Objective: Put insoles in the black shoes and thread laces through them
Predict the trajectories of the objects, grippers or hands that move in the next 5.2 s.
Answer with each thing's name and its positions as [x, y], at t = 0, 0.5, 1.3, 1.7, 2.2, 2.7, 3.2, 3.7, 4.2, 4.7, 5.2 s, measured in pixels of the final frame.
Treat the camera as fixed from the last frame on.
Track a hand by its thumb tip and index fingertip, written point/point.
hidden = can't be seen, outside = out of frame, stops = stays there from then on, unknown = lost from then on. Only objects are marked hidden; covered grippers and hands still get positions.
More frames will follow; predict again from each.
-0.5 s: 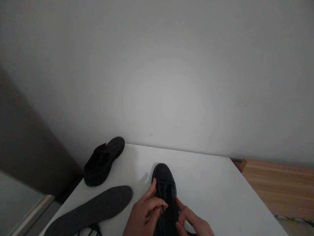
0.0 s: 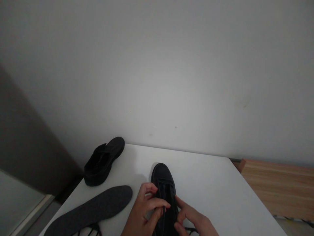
black shoelace: [164, 206] [166, 207] [166, 177] [171, 176] [165, 183] [165, 185] [165, 185] [168, 186] [168, 186] [166, 185] [165, 185]
left hand: [159, 206]/[169, 208] [174, 197]/[183, 198] [174, 168]/[179, 173] [157, 161]/[159, 161] [121, 162]/[121, 157] [135, 175]/[136, 175] [152, 191]/[154, 194] [152, 193]/[156, 195] [154, 192]/[159, 194] [161, 202]/[159, 193] [151, 195]/[155, 190]

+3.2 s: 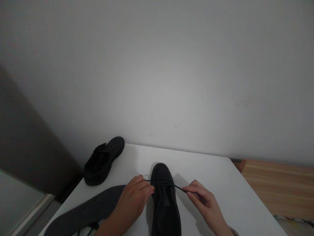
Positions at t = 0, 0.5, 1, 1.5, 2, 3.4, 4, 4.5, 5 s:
black shoelace: [165, 184] [168, 186] [168, 186] [166, 185] [165, 184] [166, 187] [171, 194] [171, 198] [166, 193]
left hand: [152, 191]/[154, 194] [153, 192]/[156, 195] [154, 192]/[159, 193] [161, 202]/[159, 193] [152, 194]/[156, 189] [155, 194]/[162, 194] [153, 188]/[158, 192] [156, 189]/[159, 186] [155, 197]/[157, 198]
right hand: [187, 193]/[182, 189] [182, 191]/[179, 192] [178, 193]/[175, 193] [172, 202]/[170, 188] [180, 197]/[177, 185] [176, 197]/[168, 195] [204, 194]/[196, 193] [185, 184]/[183, 182] [176, 195]/[175, 202]

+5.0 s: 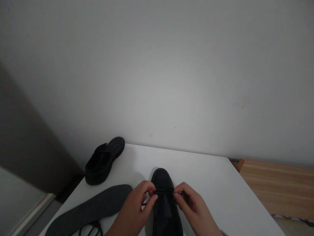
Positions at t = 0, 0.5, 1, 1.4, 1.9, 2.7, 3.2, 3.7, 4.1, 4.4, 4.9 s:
black shoelace: [165, 191] [165, 193] [166, 193] [166, 195] [169, 210] [170, 195] [168, 198] [167, 197] stops
left hand: [155, 195]/[157, 196] [156, 205]/[156, 211] [160, 212]/[159, 220] [156, 209]/[153, 217] [167, 214]/[175, 196] [155, 182]/[155, 178] [144, 195]/[148, 191] [152, 205]/[153, 210] [151, 205]/[153, 211] [153, 206]/[158, 209] [161, 221]/[162, 201]
right hand: [175, 193]/[174, 200] [173, 202]/[170, 203] [173, 195]/[173, 197] [179, 195]/[178, 198] [185, 211]/[169, 209] [192, 184]/[185, 190] [199, 200]/[194, 196] [186, 207]/[184, 213] [180, 207]/[178, 212] [179, 209]/[175, 213] [174, 221]/[171, 201]

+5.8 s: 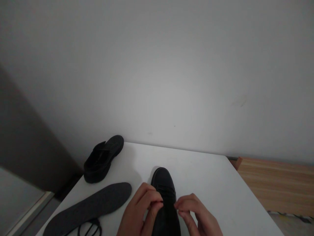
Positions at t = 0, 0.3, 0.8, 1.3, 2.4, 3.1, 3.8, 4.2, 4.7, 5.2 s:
left hand: [157, 203]/[163, 211] [165, 203]/[168, 205] [161, 205]/[163, 211] [166, 197]/[168, 197] [165, 204]/[170, 203] [157, 198]/[161, 202] [155, 199]/[159, 200] [162, 194]/[163, 200] [163, 192]/[163, 199] [173, 205]/[171, 208]
right hand: [179, 212]/[175, 215] [169, 201]/[164, 198] [173, 199]/[169, 189] [172, 197]/[170, 195] [175, 211]/[170, 211] [169, 196]/[164, 198] [181, 198]/[176, 200] [182, 192]/[178, 195] [181, 197]/[178, 199] [177, 201]/[174, 203]

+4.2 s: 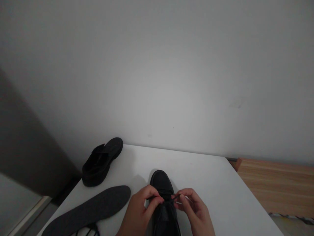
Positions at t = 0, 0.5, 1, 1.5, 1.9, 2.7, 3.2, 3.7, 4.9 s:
black shoelace: [167, 198] [168, 200] [169, 199] [169, 201] [170, 206] [167, 194] [164, 195] [165, 199] [163, 203]
left hand: [161, 197]/[162, 203] [161, 195]/[161, 201] [171, 207]/[169, 211] [167, 201]/[168, 209] [165, 208]/[163, 207] [160, 203]/[165, 211] [161, 201]/[164, 218] [160, 202]/[163, 208] [144, 225]/[156, 188]
right hand: [181, 195]/[177, 197] [179, 199]/[177, 202] [175, 203]/[173, 206] [173, 199]/[171, 207] [177, 215]/[173, 217] [171, 208]/[167, 206] [167, 197]/[163, 202] [171, 203]/[168, 207] [170, 227]/[173, 190]

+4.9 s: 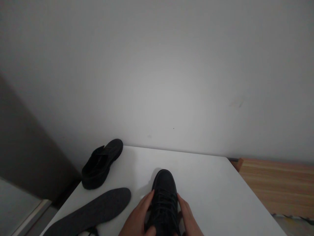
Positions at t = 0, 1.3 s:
black shoe: [164, 205] [169, 194]
black shoelace: [164, 205] [169, 199]
left hand: [145, 227]/[157, 190] [155, 213]/[159, 182]
right hand: [171, 229]/[174, 191] [170, 216]/[186, 181]

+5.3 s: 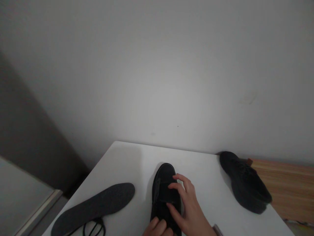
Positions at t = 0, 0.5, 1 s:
right hand: [173, 204]/[169, 188] [166, 172]/[167, 178] [175, 183]/[173, 172]

